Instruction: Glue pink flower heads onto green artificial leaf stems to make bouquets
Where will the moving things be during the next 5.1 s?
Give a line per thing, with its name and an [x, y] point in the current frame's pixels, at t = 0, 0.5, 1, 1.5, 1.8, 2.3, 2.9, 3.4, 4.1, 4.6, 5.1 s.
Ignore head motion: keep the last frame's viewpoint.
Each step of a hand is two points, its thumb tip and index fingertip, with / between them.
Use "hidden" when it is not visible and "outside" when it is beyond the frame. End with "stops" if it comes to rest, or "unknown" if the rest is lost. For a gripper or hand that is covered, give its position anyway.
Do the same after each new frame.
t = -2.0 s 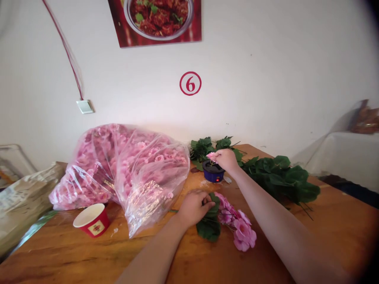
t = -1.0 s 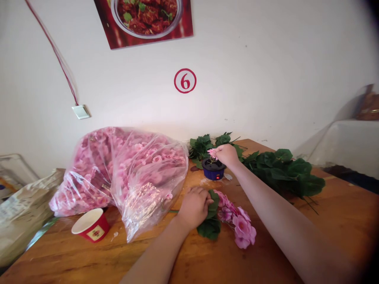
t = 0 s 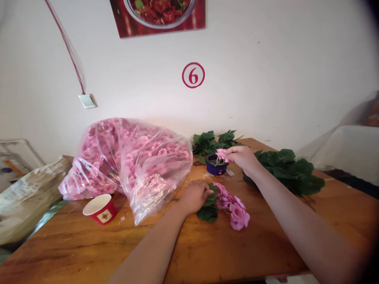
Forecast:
pink flower head cluster: [222, 155] [226, 173] [226, 173] [225, 175] [225, 174] [226, 174] [227, 172] [226, 174] [226, 175] stops
right hand: [220, 154]/[222, 157] [226, 172]/[227, 174] [225, 172]/[228, 176] [225, 172]/[227, 176] [225, 172]/[227, 176] [226, 172]/[227, 175] [227, 171]/[228, 174] [225, 173]/[228, 175] stops

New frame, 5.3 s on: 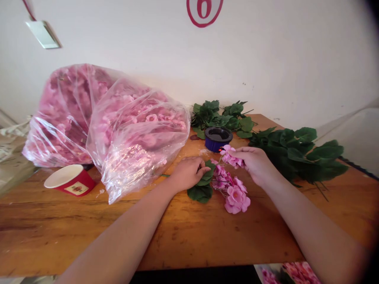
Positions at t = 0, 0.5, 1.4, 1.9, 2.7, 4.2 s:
pink flower head cluster: [231, 156] [228, 159] [225, 163] [220, 168] [218, 169] [218, 170]
right hand: [226, 152]/[231, 154] [222, 152]/[220, 155] [217, 166]/[219, 169] [225, 167]/[217, 170] [219, 168]/[217, 173] [215, 170]/[216, 172]

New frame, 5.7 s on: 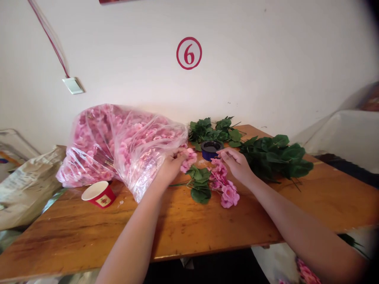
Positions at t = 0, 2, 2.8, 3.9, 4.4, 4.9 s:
pink flower head cluster: [188, 159] [212, 171] [208, 174] [205, 177] [203, 175] [204, 173]
left hand: [189, 153]/[187, 152] [210, 175]/[209, 181] [210, 179]/[213, 180] [207, 181]/[208, 183] [208, 177]/[210, 183] [205, 178]/[208, 181]
right hand: [223, 153]/[218, 154] [209, 183]/[206, 174] [205, 180]/[200, 175] [206, 174]/[203, 178] [205, 175]/[205, 179] [209, 171]/[205, 180]

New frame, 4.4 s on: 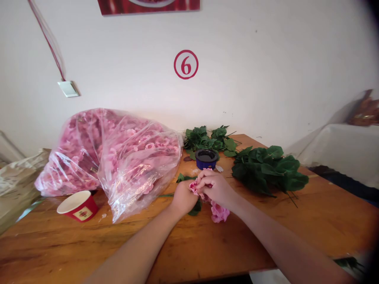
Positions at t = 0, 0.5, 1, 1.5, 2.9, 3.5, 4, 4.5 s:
green leaf stem with pink flowers: [211, 204] [211, 204] [209, 192] [209, 192] [200, 195] stops
pink flower head cluster: [195, 187] [196, 185] [219, 163] [222, 162] [203, 149] [200, 150] [205, 151] [215, 164]
right hand: [197, 188]/[197, 193] [201, 183]/[196, 193] [220, 163]/[223, 161] [222, 166]/[224, 160] [210, 148]/[205, 147] [204, 149]/[201, 150] [210, 151]/[206, 151] [217, 165]/[218, 162]

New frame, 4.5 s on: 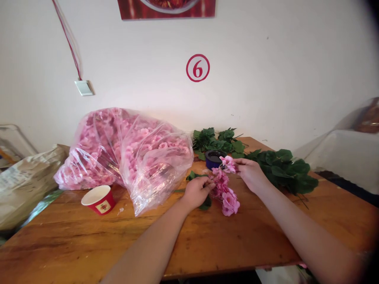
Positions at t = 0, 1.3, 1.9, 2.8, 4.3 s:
green leaf stem with pink flowers: [218, 193] [219, 192] [219, 193] [221, 193] [226, 189]
pink flower head cluster: [228, 164] [229, 173] [225, 176] [226, 176] [228, 174]
right hand: [230, 165]/[231, 162] [233, 170]/[231, 167] [223, 182]/[228, 185] [225, 184]/[222, 182] [234, 175]/[240, 179]

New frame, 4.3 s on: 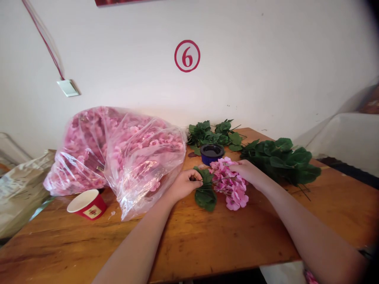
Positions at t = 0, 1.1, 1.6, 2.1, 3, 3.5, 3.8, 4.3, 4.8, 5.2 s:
green leaf stem with pink flowers: [219, 187] [217, 189] [217, 181] [209, 191] stops
pink flower head cluster: hidden hidden hidden [190, 164] [207, 158] [208, 151] [203, 159] [204, 159] [209, 155] [210, 152]
tangled clump of pink flower heads: hidden hidden hidden [165, 177] [179, 167] [179, 169] [189, 176] [181, 170] [166, 164] [180, 170]
left hand: [204, 183]/[201, 183] [205, 185]/[204, 186] [201, 178]/[202, 174] [202, 184]/[204, 185] [200, 181]/[196, 175] [193, 176]/[192, 176] [199, 176]/[197, 169] [197, 173]/[197, 176] [168, 160]/[176, 174] [182, 168]/[179, 172]
right hand: [229, 169]/[236, 173] [230, 166]/[226, 157] [151, 193]/[157, 195] [198, 156]/[195, 157] [211, 153]/[208, 155] [217, 148]/[215, 147] [210, 152]/[206, 151] [208, 153]/[204, 151] [219, 148]/[216, 146] [221, 148]/[218, 146]

